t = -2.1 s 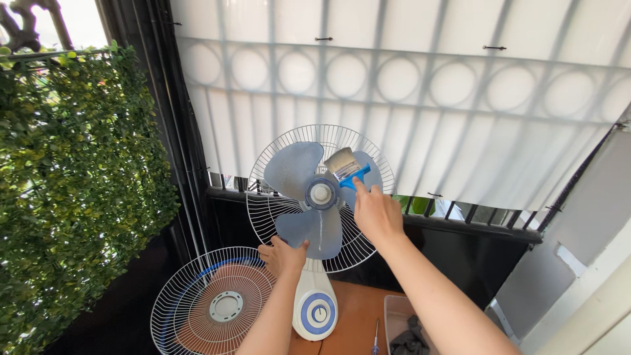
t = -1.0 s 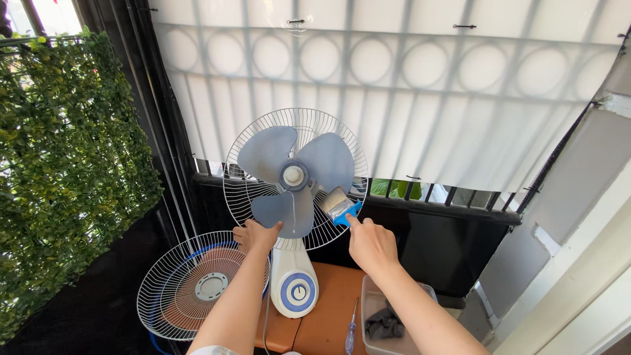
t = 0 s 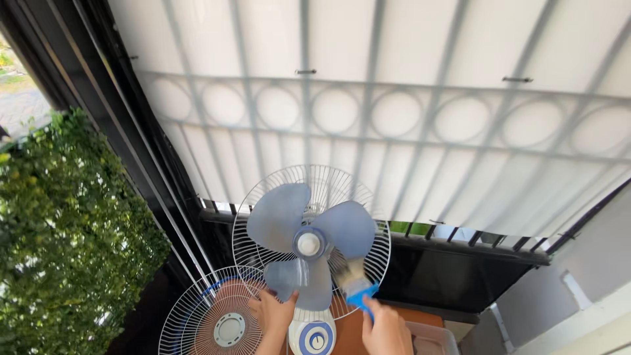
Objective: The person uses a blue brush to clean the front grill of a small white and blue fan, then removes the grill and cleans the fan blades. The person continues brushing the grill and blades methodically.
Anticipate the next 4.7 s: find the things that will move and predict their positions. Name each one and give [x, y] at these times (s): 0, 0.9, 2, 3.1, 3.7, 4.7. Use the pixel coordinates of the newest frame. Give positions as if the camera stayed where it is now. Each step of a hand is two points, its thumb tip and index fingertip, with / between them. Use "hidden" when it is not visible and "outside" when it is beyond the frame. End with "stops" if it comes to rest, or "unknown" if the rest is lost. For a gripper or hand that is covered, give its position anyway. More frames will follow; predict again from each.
blue-handled paint brush: [357, 286] [362, 248] [358, 242] [368, 230] [344, 224] [337, 228]
left hand: [298, 294]/[270, 295] [291, 285]/[264, 287] [289, 277]/[263, 270] [289, 280]/[261, 273] [290, 278]/[263, 272] [282, 271]/[260, 266]
right hand: [366, 312]/[366, 295] [375, 275]/[370, 258] [372, 270]/[364, 254] [377, 256]/[373, 243] [360, 256]/[351, 237] [356, 260]/[347, 230]

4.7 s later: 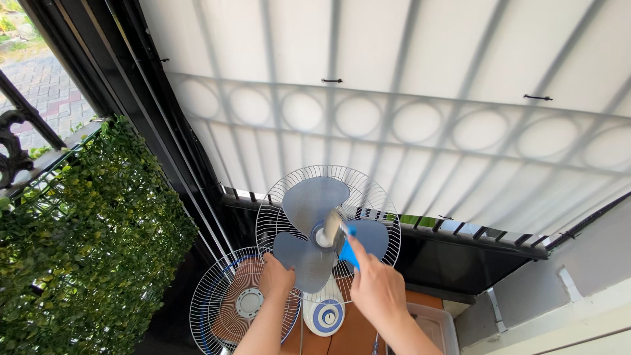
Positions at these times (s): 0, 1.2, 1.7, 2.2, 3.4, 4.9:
blue-handled paint brush: [343, 240] [373, 241] [395, 248] [394, 254] [357, 224] [390, 236]
left hand: [292, 268]/[271, 262] [293, 256]/[267, 261] [301, 251]/[274, 250] [332, 235]/[311, 230] [334, 237]/[319, 218] [332, 235]/[314, 220]
right hand: [360, 273]/[354, 242] [394, 274]/[384, 247] [414, 274]/[404, 248] [414, 279]/[406, 256] [371, 248]/[367, 231] [404, 261]/[401, 242]

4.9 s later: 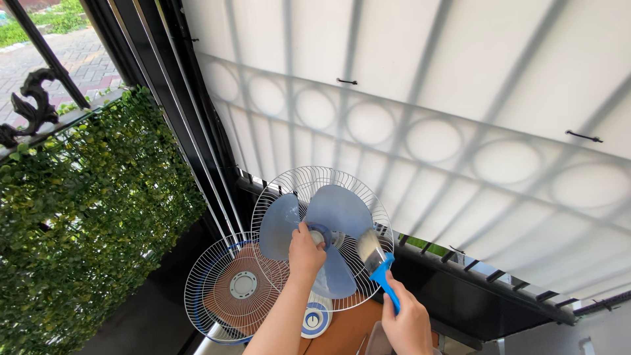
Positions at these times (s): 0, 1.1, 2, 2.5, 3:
blue-handled paint brush: [378, 263] [350, 212] [321, 228] [336, 236] [338, 237]
right hand: [387, 295]/[389, 273] [357, 240]/[360, 219] [360, 248]/[336, 231] [353, 260]/[344, 241] [354, 261]/[348, 244]

